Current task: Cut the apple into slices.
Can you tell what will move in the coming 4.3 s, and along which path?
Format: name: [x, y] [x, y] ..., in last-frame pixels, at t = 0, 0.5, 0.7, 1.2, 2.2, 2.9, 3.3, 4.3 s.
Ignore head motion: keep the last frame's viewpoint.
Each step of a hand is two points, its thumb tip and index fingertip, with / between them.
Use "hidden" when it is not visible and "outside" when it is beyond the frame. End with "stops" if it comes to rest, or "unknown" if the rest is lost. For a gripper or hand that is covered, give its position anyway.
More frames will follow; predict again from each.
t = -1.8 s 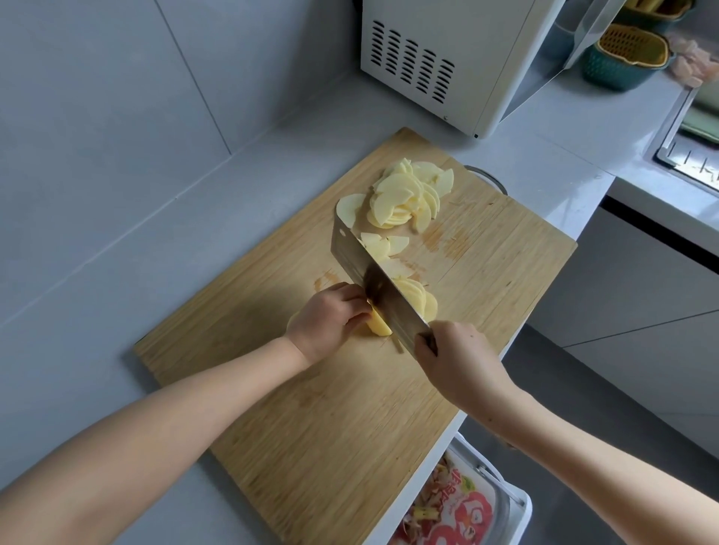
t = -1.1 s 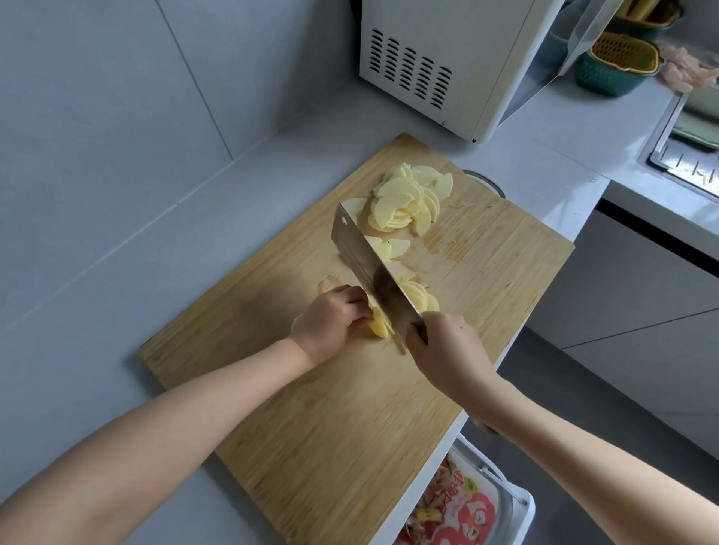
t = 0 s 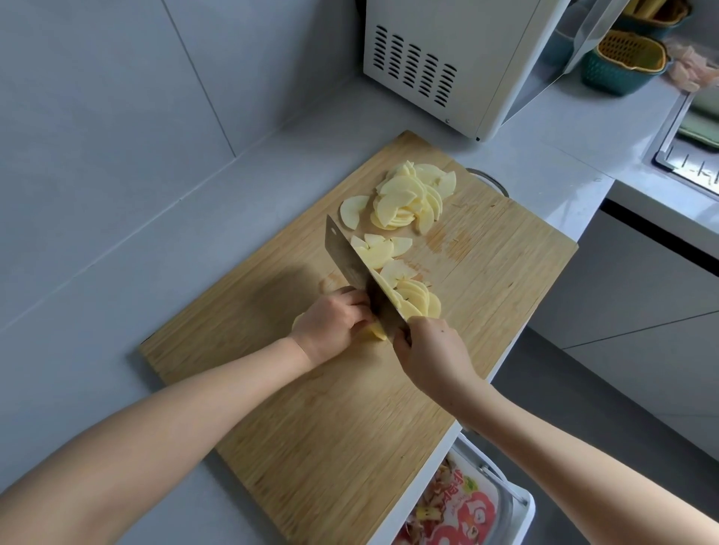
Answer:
cleaver with wooden handle: [372, 290] [380, 288] [380, 289] [376, 287] [369, 283] [436, 270] [430, 264] [465, 276]
peeled apple half: [303, 323] [303, 323] [303, 323] [303, 323] [303, 323] [303, 323] [303, 323] [329, 336]
left hand: [362, 324]/[367, 322] [365, 326]/[371, 322] [365, 324]/[370, 321] [365, 325]/[370, 321] [367, 327]/[367, 321] [397, 261]/[390, 259] [458, 290]/[457, 278] [341, 339]/[326, 310]
right hand: [398, 326]/[409, 348] [407, 327]/[413, 352] [406, 326]/[412, 349] [402, 323]/[410, 345] [393, 325]/[402, 350] [452, 317]/[462, 302] [458, 325]/[461, 317] [481, 312]/[493, 301]

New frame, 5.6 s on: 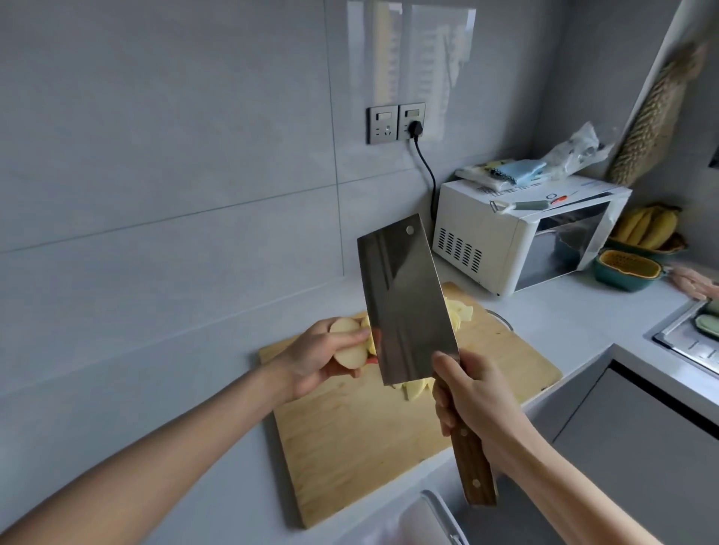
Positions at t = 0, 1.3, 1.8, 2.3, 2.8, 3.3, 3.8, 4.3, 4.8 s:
cleaver with wooden handle: [418, 331] [458, 295] [451, 303] [449, 307] [472, 289] [409, 314] [403, 312] [400, 296] [401, 291]
peeled apple half: [353, 342] [398, 286] [397, 284] [399, 288] [376, 285] [396, 279] [398, 269] [390, 261] [393, 254]
left hand: [373, 334]/[374, 333] [424, 297]/[415, 302] [408, 282]/[420, 287] [405, 281]/[410, 294] [377, 267]/[386, 284] [402, 305]/[404, 283] [412, 305]/[410, 269] [408, 298]/[399, 260] [416, 293]/[403, 255]
right hand: [429, 356]/[430, 379] [462, 318]/[458, 336] [455, 321]/[450, 339] [447, 326]/[442, 339] [480, 312]/[482, 326] [436, 350]/[443, 363] [432, 351]/[438, 355] [425, 333]/[434, 340] [424, 335]/[432, 336]

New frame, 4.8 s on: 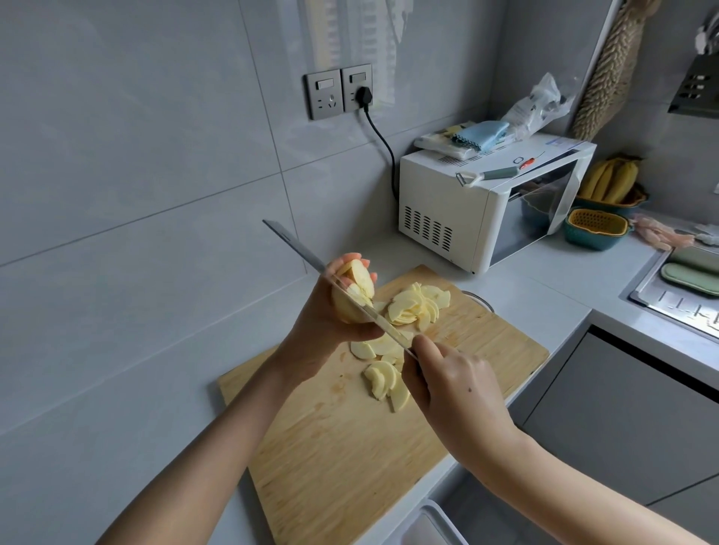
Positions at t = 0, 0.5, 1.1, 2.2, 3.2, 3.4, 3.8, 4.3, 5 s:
cleaver with wooden handle: [371, 315] [367, 316] [367, 328] [391, 326] [412, 333] [417, 355] [424, 425] [440, 454] [420, 380]
peeled apple half: [353, 291] [365, 300] [347, 330] [325, 331] [354, 337] [358, 364] [362, 458] [361, 510] [344, 407]
apple core wedge: hidden hidden hidden hidden [367, 326] [377, 351] [389, 436] hidden hidden
left hand: [391, 321]/[368, 264] [389, 330]/[386, 278] [384, 340]/[381, 321] [336, 325]/[344, 309] [376, 325]/[376, 323] [384, 351]/[377, 351] [400, 441]/[380, 451] [413, 465]/[380, 490] [349, 398]/[361, 413]
right hand: [406, 365]/[416, 369] [410, 366]/[420, 370] [402, 366]/[411, 387] [398, 351]/[397, 363] [419, 354]/[419, 363] [425, 375]/[424, 386] [443, 443]/[455, 458] [463, 471]/[477, 488] [431, 396]/[441, 407]

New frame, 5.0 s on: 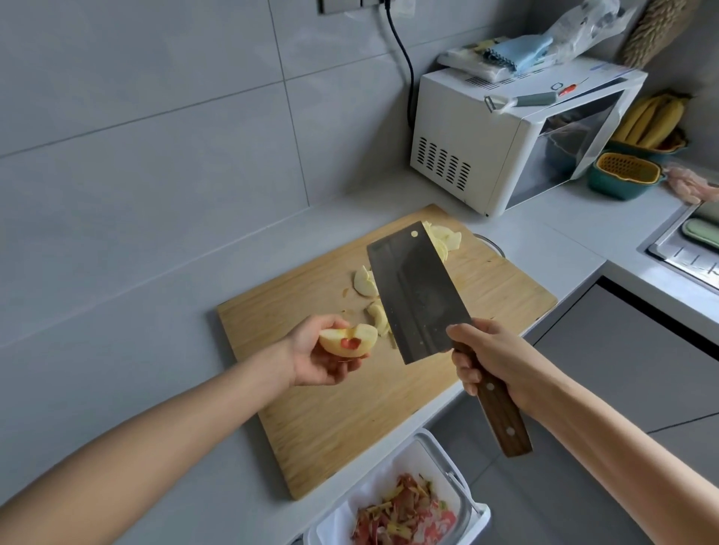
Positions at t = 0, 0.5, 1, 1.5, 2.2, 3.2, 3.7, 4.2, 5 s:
cleaver with wooden handle: [431, 317] [411, 296] [415, 270] [432, 251] [442, 251] [440, 264] [432, 282] [427, 281] [420, 282]
peeled apple half: [348, 340] [342, 316] [352, 295] [361, 274] [370, 273] [370, 287] [368, 300] [367, 296] [367, 295]
left hand: [355, 332]/[365, 347] [354, 314]/[361, 312] [348, 292]/[381, 287] [361, 258]/[381, 274] [373, 256]/[391, 274] [376, 271]/[389, 285] [387, 277]/[393, 317] [378, 278]/[393, 297] [381, 293]/[399, 284]
right hand: [442, 334]/[452, 344] [422, 318]/[430, 333] [429, 290]/[441, 307] [442, 270]/[456, 292] [452, 271]/[464, 290] [449, 285]/[453, 302] [445, 297]/[446, 317] [432, 295]/[431, 308] [425, 292]/[430, 304]

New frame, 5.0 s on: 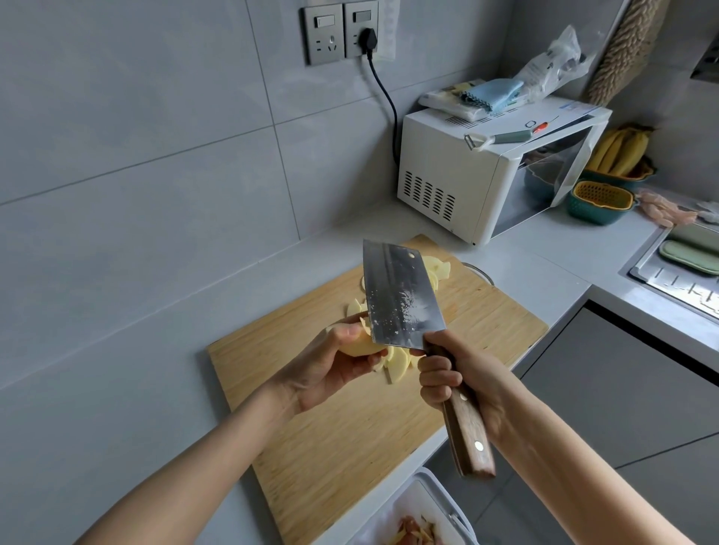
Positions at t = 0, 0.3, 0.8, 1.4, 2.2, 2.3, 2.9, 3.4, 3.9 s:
cleaver with wooden handle: [412, 323] [427, 291] [349, 345] [354, 333] [348, 346] [348, 345] [357, 335] [384, 319] [394, 322]
peeled apple half: [361, 338] [345, 324] [322, 314] [319, 316] [325, 312] [323, 312] [333, 328] [336, 335] [330, 340]
left hand: [374, 337]/[392, 325] [357, 352]/[363, 299] [345, 345]/[323, 296] [335, 341]/[322, 304] [348, 339]/[338, 311] [351, 343]/[339, 312] [359, 349]/[336, 316] [342, 354]/[344, 314] [348, 339]/[344, 314]
right hand: [418, 332]/[423, 345] [434, 333]/[438, 350] [399, 372]/[402, 380] [397, 364]/[405, 379] [393, 371]/[401, 379] [394, 377]/[399, 378] [394, 376]/[400, 384] [410, 357]/[412, 380] [409, 352]/[415, 373]

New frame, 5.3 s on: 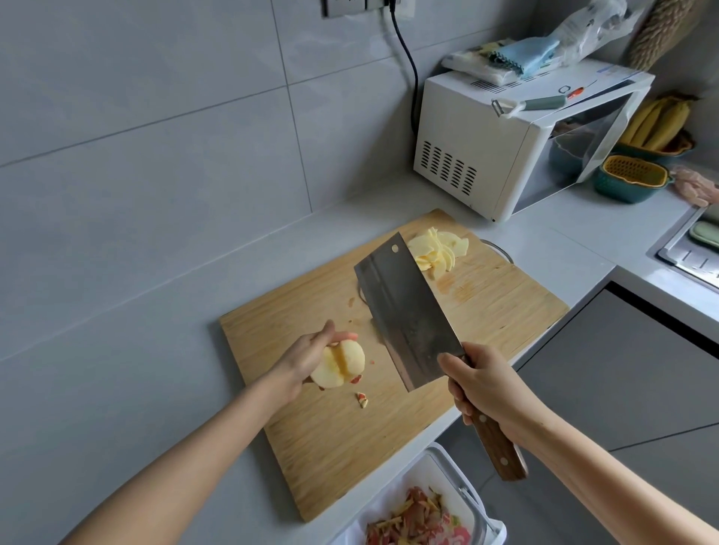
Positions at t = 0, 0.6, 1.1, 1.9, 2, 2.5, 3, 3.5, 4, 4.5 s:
cleaver with wooden handle: [421, 335] [411, 339] [400, 336] [395, 334] [396, 332] [400, 328] [396, 335] [396, 333] [399, 340] [412, 367]
peeled apple half: [338, 363] [340, 346] [339, 344] [338, 347] [339, 347] [343, 345] [337, 337] [340, 332] [342, 338] [313, 323]
left hand: [334, 320]/[360, 336] [344, 351]/[346, 334] [337, 326]/[351, 317] [347, 325]/[355, 329] [348, 324]/[355, 329] [351, 321]/[359, 325] [349, 311]/[359, 318] [353, 301]/[360, 312] [348, 309]/[357, 328] [322, 321]/[309, 309]
right hand: [438, 360]/[447, 377] [421, 360]/[425, 374] [409, 354]/[414, 367] [403, 352]/[408, 366] [404, 350]/[407, 364] [407, 349]/[410, 364] [405, 353]/[415, 368] [405, 350]/[425, 366] [409, 352]/[423, 370] [423, 383]/[433, 393]

